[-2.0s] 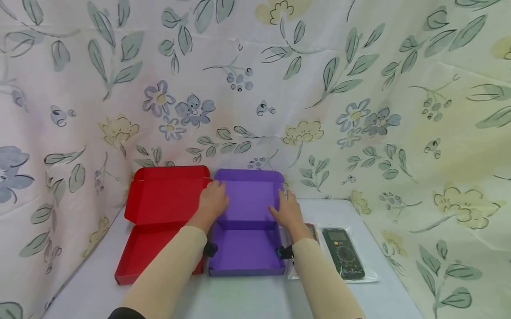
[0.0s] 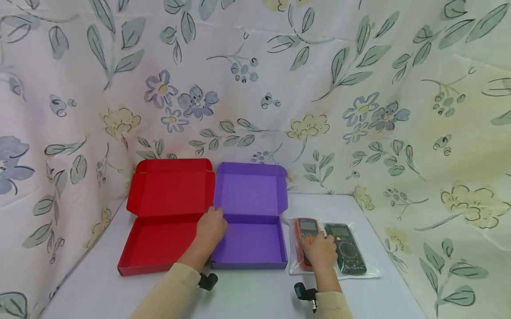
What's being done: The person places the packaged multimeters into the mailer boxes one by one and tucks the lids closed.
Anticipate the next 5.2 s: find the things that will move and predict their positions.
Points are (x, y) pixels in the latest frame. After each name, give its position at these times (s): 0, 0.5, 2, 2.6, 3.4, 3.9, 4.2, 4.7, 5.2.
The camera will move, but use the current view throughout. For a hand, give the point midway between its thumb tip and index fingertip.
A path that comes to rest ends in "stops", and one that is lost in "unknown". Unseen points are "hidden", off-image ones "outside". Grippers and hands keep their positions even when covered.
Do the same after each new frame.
orange multimeter in plastic bag: (309, 243) (309, 242) (310, 244) (310, 243) (305, 236) (290, 235) (281, 237) (269, 237) (255, 235)
left hand: (219, 220) (217, 227) (213, 234) stops
right hand: (313, 239) (309, 242) (310, 245) (312, 245) (311, 239) (296, 236) (287, 238) (274, 237) (261, 237)

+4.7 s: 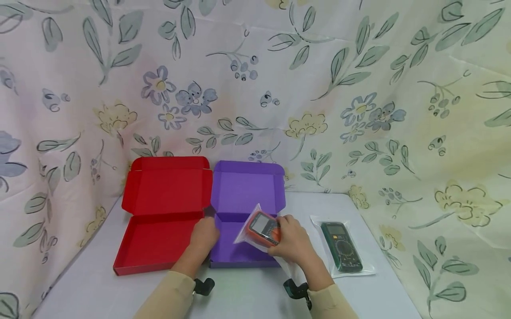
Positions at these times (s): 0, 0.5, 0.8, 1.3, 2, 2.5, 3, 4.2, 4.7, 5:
orange multimeter in plastic bag: (273, 236) (260, 235) (253, 234) (246, 234) (245, 236) stops
right hand: (273, 236) (260, 236) (252, 236) (245, 236) (243, 237) stops

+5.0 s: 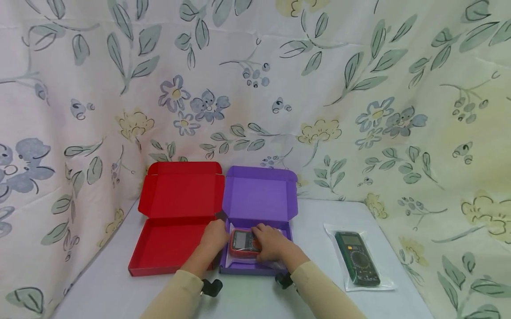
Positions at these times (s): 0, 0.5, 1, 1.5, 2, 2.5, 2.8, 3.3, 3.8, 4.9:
left hand: (225, 236) (227, 234) (229, 219) (226, 210) (226, 196) (233, 197) stops
right hand: (253, 246) (254, 241) (268, 220) (292, 213) (302, 208) (294, 207) (293, 207) (292, 207) (290, 208) (291, 212)

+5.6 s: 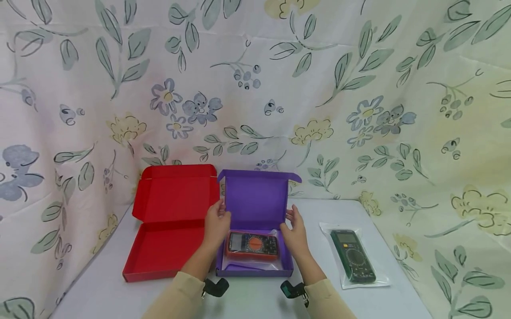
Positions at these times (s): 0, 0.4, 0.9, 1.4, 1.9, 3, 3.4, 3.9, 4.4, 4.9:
purple mailer box: (255, 224) (256, 228) (256, 233) (257, 239) (256, 245) stops
left hand: (224, 206) (221, 208) (218, 215) (217, 220) (214, 225) (217, 231) (219, 237) (218, 243) stops
right hand: (288, 215) (291, 216) (299, 215) (301, 221) (302, 228) (294, 235) (291, 242) (289, 248) stops

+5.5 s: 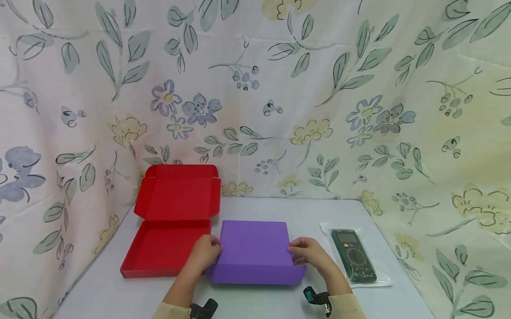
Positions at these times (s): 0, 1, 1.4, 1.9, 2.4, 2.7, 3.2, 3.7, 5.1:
left hand: (218, 248) (216, 269) (217, 271) (216, 272) (216, 273) (216, 273) (216, 274) (215, 266) (222, 275)
right hand: (288, 249) (300, 270) (296, 271) (292, 274) (293, 276) (293, 276) (292, 276) (296, 265) (285, 275)

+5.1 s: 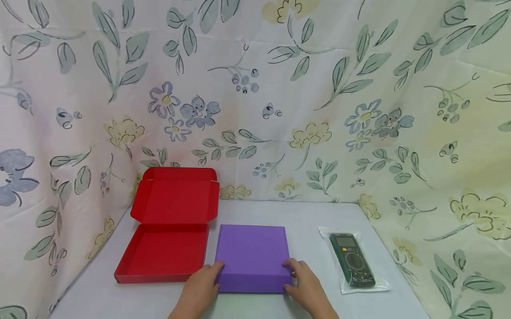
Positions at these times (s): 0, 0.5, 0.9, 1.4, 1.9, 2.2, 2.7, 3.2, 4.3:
purple mailer box: (253, 256) (253, 256) (253, 255) (252, 253) (253, 254) (255, 253) (269, 243) (282, 231) (289, 221)
left hand: (220, 279) (220, 283) (220, 283) (220, 280) (223, 277) (222, 276) (239, 265) (254, 248) (265, 236)
right hand: (283, 280) (283, 280) (283, 280) (284, 279) (284, 278) (283, 276) (293, 261) (304, 249) (313, 236)

